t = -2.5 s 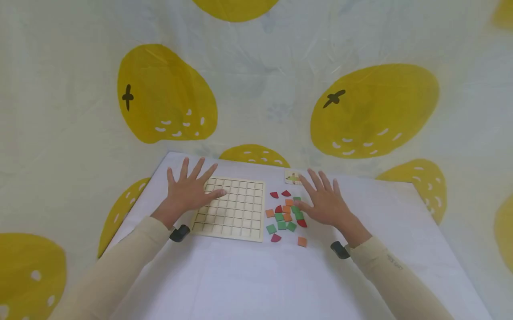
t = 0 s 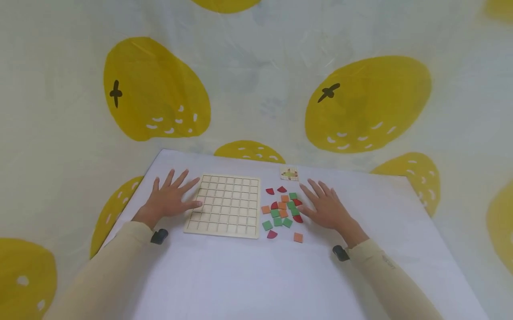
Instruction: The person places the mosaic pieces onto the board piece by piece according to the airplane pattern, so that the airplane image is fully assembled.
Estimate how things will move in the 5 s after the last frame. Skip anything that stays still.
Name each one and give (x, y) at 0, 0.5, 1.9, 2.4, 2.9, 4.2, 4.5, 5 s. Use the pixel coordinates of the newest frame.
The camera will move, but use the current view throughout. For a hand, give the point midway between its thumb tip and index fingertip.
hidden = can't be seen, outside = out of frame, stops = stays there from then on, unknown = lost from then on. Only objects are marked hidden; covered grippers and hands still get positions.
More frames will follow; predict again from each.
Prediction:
red quarter-circle mosaic piece: (297, 203) (297, 203) (297, 203) (298, 203) (297, 202) (295, 196) (291, 193) (282, 192)
left hand: (204, 191) (201, 192) (201, 203) unknown

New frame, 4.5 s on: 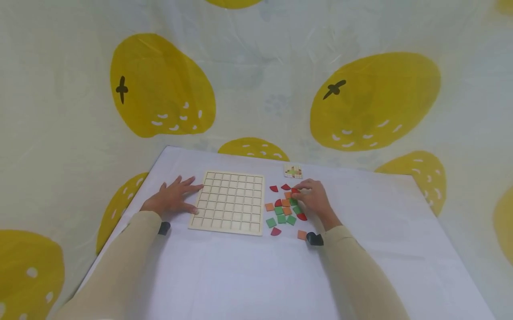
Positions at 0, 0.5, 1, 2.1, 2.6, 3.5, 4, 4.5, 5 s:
red quarter-circle mosaic piece: (295, 191) (286, 190) (275, 190) (268, 190) (265, 191) (264, 192) (262, 193) (259, 193) (257, 193)
right hand: (298, 192) (288, 191) (277, 191) (272, 192) (269, 193) (267, 194) (266, 195) (262, 195) (260, 194)

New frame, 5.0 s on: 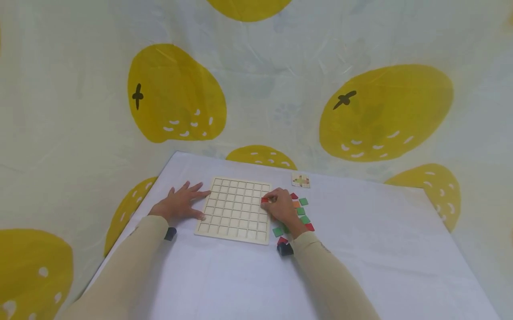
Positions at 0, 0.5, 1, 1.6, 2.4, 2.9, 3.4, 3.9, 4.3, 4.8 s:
right hand: (267, 202) (267, 202) (267, 203) (277, 201) (298, 201) (305, 202) (301, 207) (301, 211) stops

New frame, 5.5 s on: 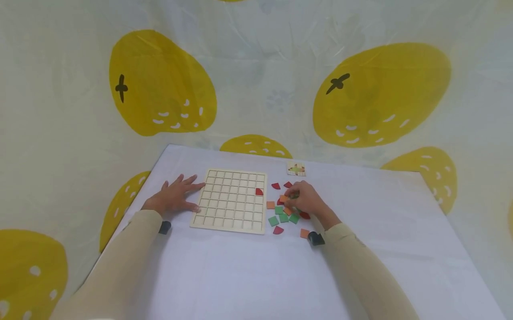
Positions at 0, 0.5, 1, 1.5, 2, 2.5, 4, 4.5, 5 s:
orange square mosaic piece: (285, 198) (281, 199) (277, 201) (274, 201) (270, 201) (268, 201) (261, 199) stops
right hand: (289, 200) (286, 201) (281, 203) (278, 203) (275, 203) (273, 203) (267, 201) stops

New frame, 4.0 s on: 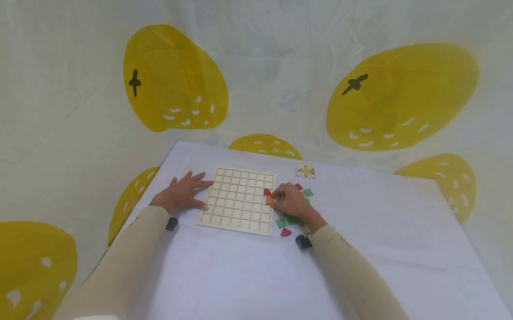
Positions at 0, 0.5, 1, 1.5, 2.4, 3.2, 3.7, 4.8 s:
right hand: (275, 203) (273, 201) (273, 201) (272, 201) (277, 201) (294, 203) (307, 204) (321, 217)

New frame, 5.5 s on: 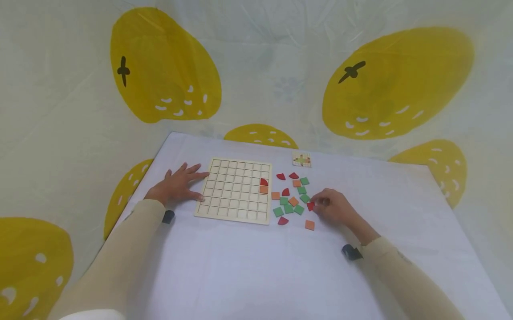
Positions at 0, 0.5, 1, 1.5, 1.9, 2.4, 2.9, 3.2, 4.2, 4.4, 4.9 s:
red quarter-circle mosaic piece: (311, 206) (310, 208) (308, 208) (306, 206) (301, 203) (294, 202) (291, 201) (289, 200) (280, 200) (278, 200) (275, 199)
right hand: (318, 205) (315, 207) (312, 208) (310, 206) (304, 204) (298, 203) (294, 202) (290, 201) (282, 202) (281, 201) (278, 200)

